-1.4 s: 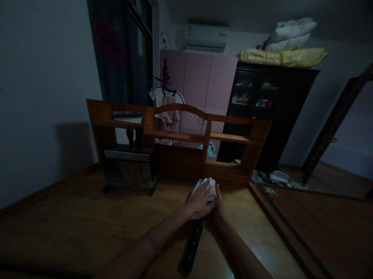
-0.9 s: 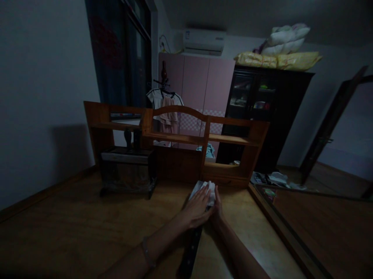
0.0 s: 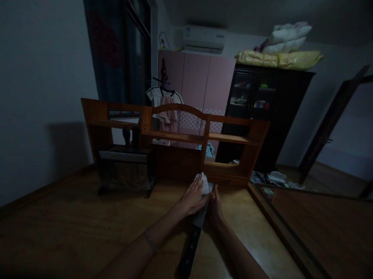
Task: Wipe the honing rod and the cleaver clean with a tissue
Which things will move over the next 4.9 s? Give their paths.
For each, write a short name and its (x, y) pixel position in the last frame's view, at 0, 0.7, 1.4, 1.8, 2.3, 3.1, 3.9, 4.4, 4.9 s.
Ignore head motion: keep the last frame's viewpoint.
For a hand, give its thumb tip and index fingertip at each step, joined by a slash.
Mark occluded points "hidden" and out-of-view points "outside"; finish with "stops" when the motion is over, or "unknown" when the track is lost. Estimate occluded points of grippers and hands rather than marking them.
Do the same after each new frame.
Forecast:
white tissue: (202, 184) (210, 187) (199, 182) (198, 189) (201, 194) (202, 205) (196, 196) (199, 218) (198, 197)
left hand: (210, 196)/(206, 180) (218, 200)/(217, 183) (203, 190)/(201, 179) (203, 201)/(202, 187) (203, 210)/(205, 190) (203, 227)/(209, 201) (197, 208)/(201, 193) (197, 217)/(207, 215) (196, 204)/(202, 192)

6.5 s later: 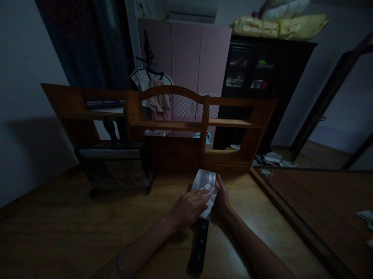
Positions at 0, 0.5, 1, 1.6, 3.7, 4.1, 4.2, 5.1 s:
white tissue: (206, 195) (200, 195) (206, 197) (199, 201) (213, 207) (208, 213) (204, 209) (216, 206)
left hand: (207, 207)/(215, 198) (198, 194)/(205, 191) (204, 202)/(213, 196) (194, 192)/(204, 198) (211, 216)/(220, 206) (202, 205)/(211, 214) (197, 200)/(205, 210) (210, 210)/(219, 210)

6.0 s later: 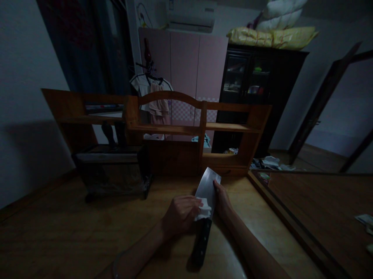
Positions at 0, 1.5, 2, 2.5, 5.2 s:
white tissue: (203, 209) (195, 193) (211, 207) (203, 202) (204, 207)
left hand: (197, 210)/(204, 211) (197, 202)/(201, 191) (209, 225)/(214, 214) (205, 211)/(209, 196) (202, 216)/(209, 213)

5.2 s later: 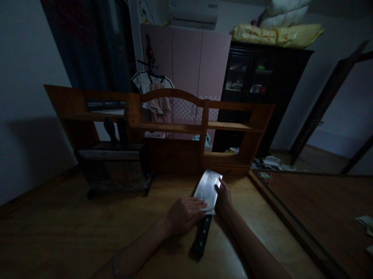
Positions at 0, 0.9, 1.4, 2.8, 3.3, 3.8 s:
white tissue: (205, 205) (202, 202) (201, 199) (211, 205) (209, 210) (209, 211)
left hand: (203, 214)/(210, 211) (199, 209)/(205, 204) (194, 204)/(202, 200) (207, 208)/(216, 208) (205, 203)/(213, 211) (205, 203)/(213, 212)

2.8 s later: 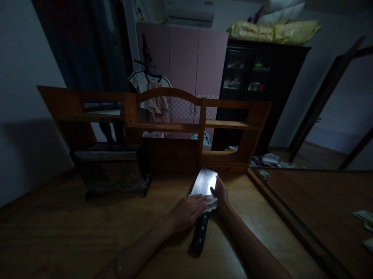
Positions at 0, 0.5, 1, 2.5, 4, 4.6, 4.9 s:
white tissue: (209, 204) (208, 209) (208, 210) (207, 210) (202, 202) (202, 201) (205, 200)
left hand: (205, 207)/(215, 206) (203, 202)/(212, 210) (203, 202)/(212, 210) (203, 203)/(211, 211) (197, 196)/(205, 202) (197, 218)/(207, 201) (199, 216)/(210, 202)

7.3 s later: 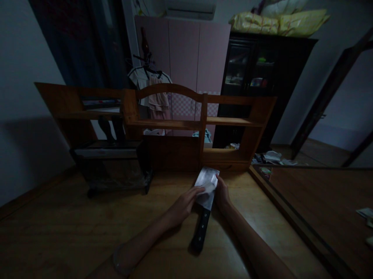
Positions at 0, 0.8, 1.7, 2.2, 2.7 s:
white tissue: (206, 189) (195, 186) (204, 202) (211, 213) (202, 234)
left hand: (195, 200)/(206, 190) (191, 198)/(195, 179) unknown

